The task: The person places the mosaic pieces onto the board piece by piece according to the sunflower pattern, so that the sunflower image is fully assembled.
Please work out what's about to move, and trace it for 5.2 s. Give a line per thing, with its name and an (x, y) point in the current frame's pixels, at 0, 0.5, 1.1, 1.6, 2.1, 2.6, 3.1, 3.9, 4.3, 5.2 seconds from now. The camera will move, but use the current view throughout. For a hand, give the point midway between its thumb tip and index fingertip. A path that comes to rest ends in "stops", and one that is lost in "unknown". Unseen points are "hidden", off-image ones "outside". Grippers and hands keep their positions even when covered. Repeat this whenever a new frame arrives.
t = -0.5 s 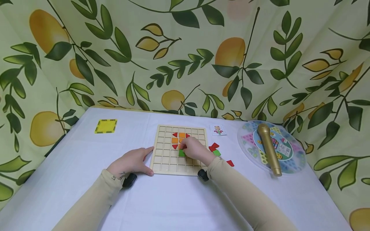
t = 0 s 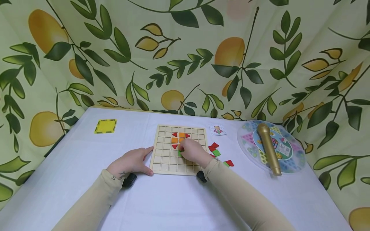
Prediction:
green square mosaic piece: (216, 153) (216, 153) (215, 153) (190, 155) (181, 159) stops
green square mosaic piece: (225, 164) (225, 164) (225, 164) (225, 164) (225, 164) (225, 164) (225, 164) (204, 155) (181, 165) (181, 168)
right hand: (181, 154) (212, 148) (218, 152) (192, 153) (183, 160) (201, 151) (226, 166) (208, 158) (183, 165) (210, 144)

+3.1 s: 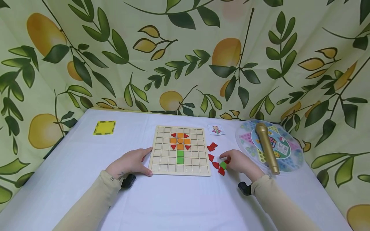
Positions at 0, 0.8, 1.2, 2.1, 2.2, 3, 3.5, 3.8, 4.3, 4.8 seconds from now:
green square mosaic piece: (223, 165) (202, 155) (179, 165) stops
red quarter-circle mosaic piece: (213, 145) (213, 145) (213, 145) hidden hidden (213, 146) (200, 143) (189, 150) (188, 153) (188, 154)
right hand: (225, 165) (206, 158) (182, 165) (208, 144) (214, 143) (218, 148) (201, 142) (191, 151) (189, 153) (190, 154)

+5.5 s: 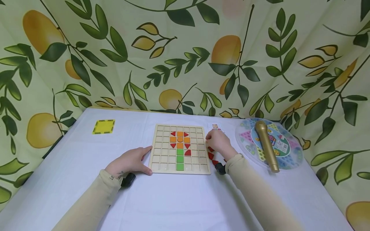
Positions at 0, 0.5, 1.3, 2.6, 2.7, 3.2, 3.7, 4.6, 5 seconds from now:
red quarter-circle mosaic piece: (210, 150) (211, 148) (195, 149) (195, 153) stops
red quarter-circle mosaic piece: (210, 156) (210, 156) (210, 156) (210, 156) (210, 156) (210, 154) (209, 146) (188, 152) (188, 155)
right hand: (208, 143) (214, 152) (196, 150) (207, 148) (211, 151) (214, 159) (209, 151) (188, 154) (188, 155)

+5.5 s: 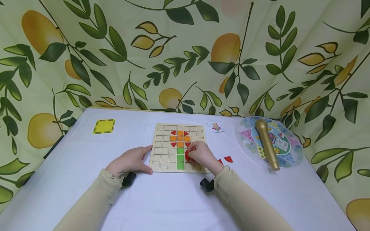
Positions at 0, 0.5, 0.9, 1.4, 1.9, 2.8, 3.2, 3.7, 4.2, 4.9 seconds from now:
red quarter-circle mosaic piece: (228, 159) (228, 159) (228, 159) (228, 159) (228, 159) (226, 158) (212, 146) (176, 147) (172, 149) (171, 152)
right hand: (188, 155) (188, 157) (188, 160) (190, 161) (209, 146) (231, 160) (210, 149) (174, 145) (174, 150) (175, 151)

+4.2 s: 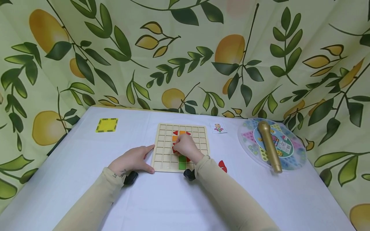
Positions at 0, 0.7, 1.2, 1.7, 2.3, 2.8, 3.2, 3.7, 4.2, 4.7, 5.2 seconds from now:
red quarter-circle mosaic piece: (221, 164) (221, 164) (221, 164) (221, 163) (220, 162) (201, 149) (170, 149) stops
right hand: (176, 150) (177, 151) (176, 151) (198, 149) (224, 168) (200, 151) (173, 150) (169, 151) (169, 151) (169, 153) (186, 146)

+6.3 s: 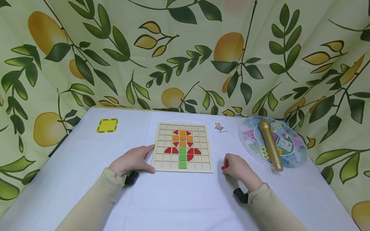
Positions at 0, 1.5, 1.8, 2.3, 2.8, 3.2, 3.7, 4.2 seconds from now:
red quarter-circle mosaic piece: (224, 167) (177, 149) (175, 153) (175, 155) (174, 152) (176, 154) stops
right hand: (226, 171) (175, 150) (176, 151) (177, 154) (174, 149) (174, 150) (175, 148) (176, 156)

